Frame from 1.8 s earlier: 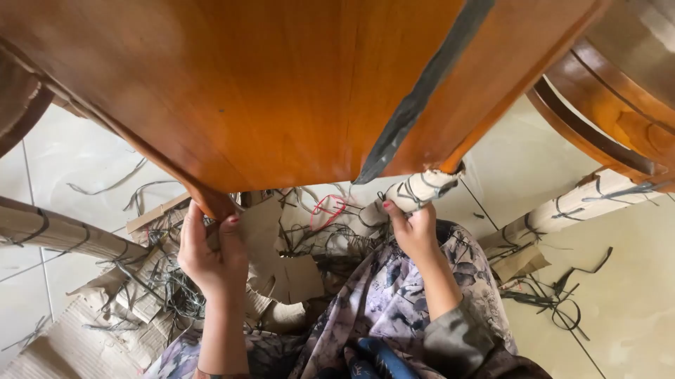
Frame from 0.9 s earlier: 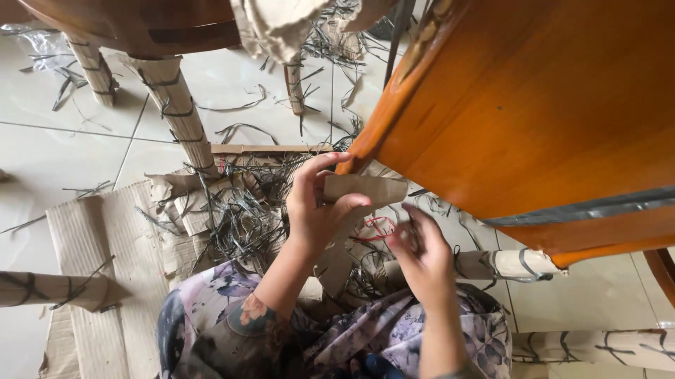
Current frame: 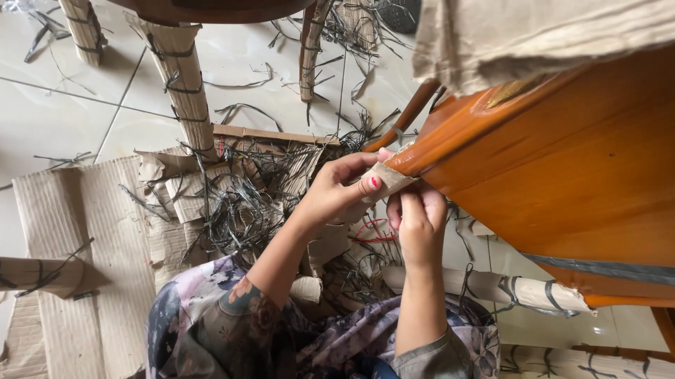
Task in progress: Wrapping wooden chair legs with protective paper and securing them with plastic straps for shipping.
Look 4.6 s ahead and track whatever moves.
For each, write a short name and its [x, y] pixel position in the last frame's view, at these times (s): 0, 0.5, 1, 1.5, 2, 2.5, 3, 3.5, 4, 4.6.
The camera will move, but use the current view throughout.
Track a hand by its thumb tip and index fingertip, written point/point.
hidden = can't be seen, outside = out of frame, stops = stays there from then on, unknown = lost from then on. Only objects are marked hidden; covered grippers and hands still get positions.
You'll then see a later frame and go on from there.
brown cardboard wrapping strip: [378, 187] [376, 185] [385, 174] [387, 171] [392, 171] [389, 169] [382, 176] [392, 177] stops
dark grey plastic strap: hidden [351, 172] [392, 184] [391, 204] [410, 217] [409, 198] [398, 198] [407, 199] [394, 203] [396, 203]
left hand: [382, 185]/[387, 164] [385, 177]/[378, 156] [380, 173]/[379, 175] [384, 189]/[392, 197] [399, 209]/[407, 197] [396, 202]/[406, 194] [392, 211]/[394, 216] [393, 213]/[394, 214] [393, 204]/[390, 204] [389, 200]/[385, 202]
right hand: [401, 186]/[382, 157] [401, 191]/[390, 209] [409, 187]/[413, 183] [411, 195]/[409, 190] [385, 217]/[388, 220] [407, 207]/[413, 186] [400, 205]/[404, 200] [410, 213]/[420, 193] [420, 204]/[417, 191] [399, 211]/[406, 212]

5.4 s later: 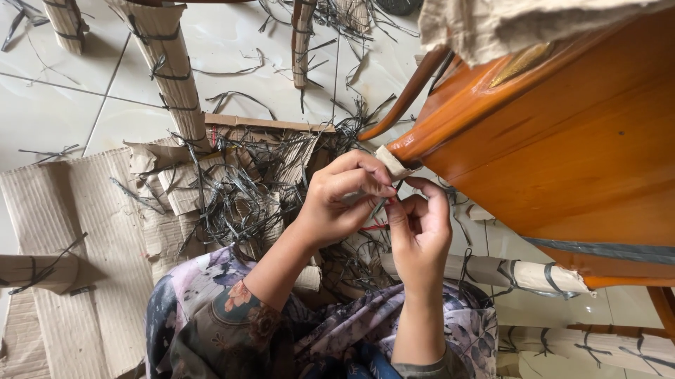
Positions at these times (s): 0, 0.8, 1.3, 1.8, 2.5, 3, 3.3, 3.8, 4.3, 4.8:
dark grey plastic strap: [394, 189] [390, 188] [380, 180] [369, 180] [373, 178] [376, 181] stops
left hand: [390, 189]/[390, 196] [388, 185]/[388, 191] [379, 175]/[371, 175] [377, 174]/[368, 175] [371, 168]/[364, 169] [371, 169]/[365, 170] [374, 169]/[365, 169] [372, 168]/[364, 167] stops
right hand: [391, 198]/[405, 182] [395, 188]/[401, 170] [383, 182]/[397, 170] [364, 190]/[373, 176] [372, 189]/[381, 176] [387, 192]/[385, 183] [389, 193]/[385, 185] [386, 196]/[383, 189] stops

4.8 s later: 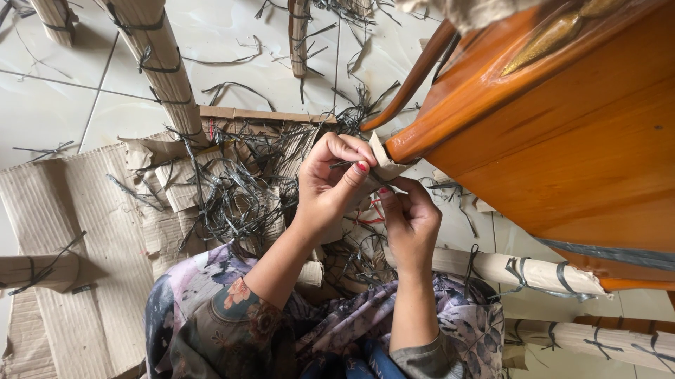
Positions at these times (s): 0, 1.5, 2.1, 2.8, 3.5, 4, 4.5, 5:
brown cardboard wrapping strip: [384, 161] [368, 162] [374, 163] stops
dark grey plastic strap: [378, 177] [398, 188] [404, 198] [399, 202] [396, 201] [392, 203] stops
left hand: [368, 161]/[360, 163] [377, 180]/[371, 179] [388, 185]/[385, 186] [395, 192]/[391, 188] [397, 191]/[396, 186] [395, 189]/[396, 185] stops
right hand: [386, 191]/[384, 184] [420, 199]/[397, 212] [404, 215]/[381, 227] [391, 219]/[372, 231] [387, 221]/[367, 233] [380, 221]/[362, 233] stops

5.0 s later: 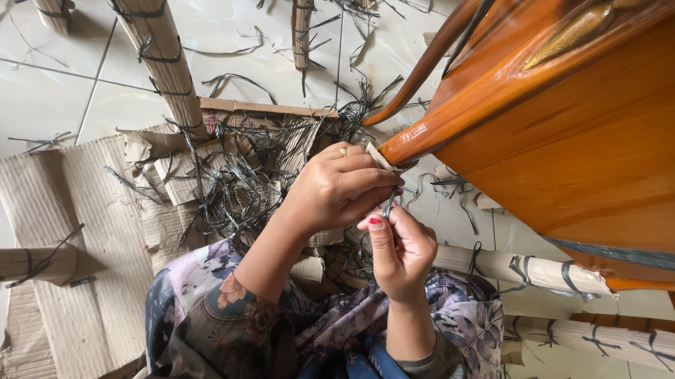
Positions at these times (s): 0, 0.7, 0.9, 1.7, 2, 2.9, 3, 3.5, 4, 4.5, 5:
brown cardboard wrapping strip: [379, 158] [378, 158] [378, 157] [377, 153] [378, 154] [379, 154] [378, 151] [378, 157] [378, 155] [377, 156] [369, 143]
dark grey plastic strap: [390, 200] [390, 200] [390, 200] [382, 190] [391, 177] [389, 175] [396, 173] [408, 194] [411, 201] [415, 201] [399, 170]
left hand: [394, 185]/[394, 182] [394, 184]/[394, 182] [394, 184]/[394, 182] [387, 186]/[378, 186] [389, 184]/[380, 185] [388, 185]/[378, 190] [385, 177]/[381, 183] [387, 200]/[400, 185] [397, 193]/[402, 182] [401, 192]/[402, 189] [388, 171]/[385, 166]
right hand: [378, 218]/[359, 229] [376, 218]/[359, 231] [379, 219]/[361, 229] [370, 199]/[387, 180] [409, 190]/[395, 172] [407, 177]/[390, 184] [416, 179]/[397, 184] [412, 182]/[406, 177] [406, 184]/[409, 176] [401, 185]/[407, 175] [405, 183]/[398, 187]

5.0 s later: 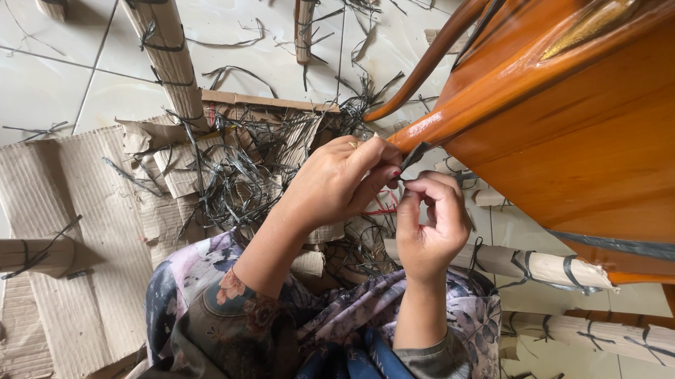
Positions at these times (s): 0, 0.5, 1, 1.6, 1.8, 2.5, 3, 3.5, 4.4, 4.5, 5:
brown cardboard wrapping strip: [378, 140] [378, 139] hidden hidden hidden hidden hidden [369, 176] [382, 167] [336, 196] [336, 196]
dark grey plastic strap: [406, 168] [406, 170] [404, 167] [400, 169] [400, 169] [400, 173] [391, 171] [385, 170] [377, 183] [378, 188] [374, 178]
left hand: [396, 168]/[393, 164] [396, 169]/[394, 165] [397, 169]/[394, 165] [393, 167]/[393, 161] [394, 167]/[393, 162] [394, 171]/[385, 165] [389, 171]/[383, 165] [373, 182]/[385, 157] [378, 183]/[370, 164] [377, 188]/[362, 164] [372, 195]/[360, 149]
right hand: [412, 181]/[405, 185] [404, 181]/[397, 186] [399, 181]/[393, 187] [405, 179]/[397, 185] [402, 179]/[395, 184] [389, 180]/[381, 184] [388, 181]/[380, 184] [392, 181]/[385, 180] [383, 188]/[374, 185] [386, 188]/[376, 187] [380, 194]/[382, 194]

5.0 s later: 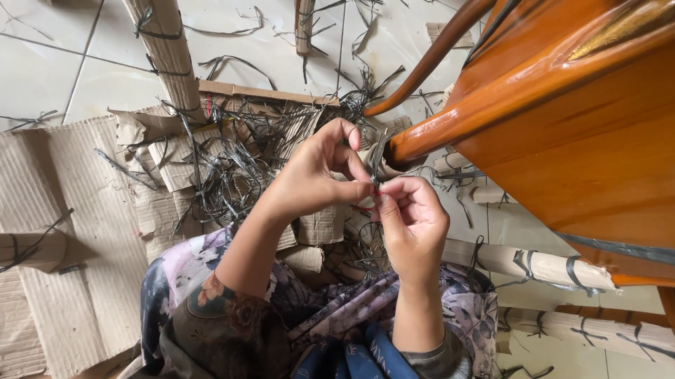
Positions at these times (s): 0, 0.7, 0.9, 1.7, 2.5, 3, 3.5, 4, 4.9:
brown cardboard wrapping strip: [369, 166] [369, 166] [369, 166] [369, 166] [369, 166] [333, 213] [376, 209] [375, 194] [366, 185]
dark grey plastic strap: [376, 177] [374, 204] stops
dark grey plastic strap: hidden hidden hidden [355, 242] [370, 226] [380, 214] [395, 198] [412, 182] [358, 185]
left hand: [371, 192]/[359, 146] [331, 170]/[323, 136] [291, 193]/[282, 169] [280, 241]/[286, 231] [285, 235]/[291, 233] [320, 207]/[303, 159] [373, 195]/[363, 157] [382, 151]/[396, 117] [346, 199]/[341, 201]
right hand: [379, 192]/[381, 192] [411, 253]/[406, 249] [389, 271]/[387, 268] [354, 261]/[350, 256] [379, 243]/[372, 226] [380, 232]/[382, 211] [391, 203]/[397, 182] [402, 176]/[397, 177] [395, 176]/[406, 186]

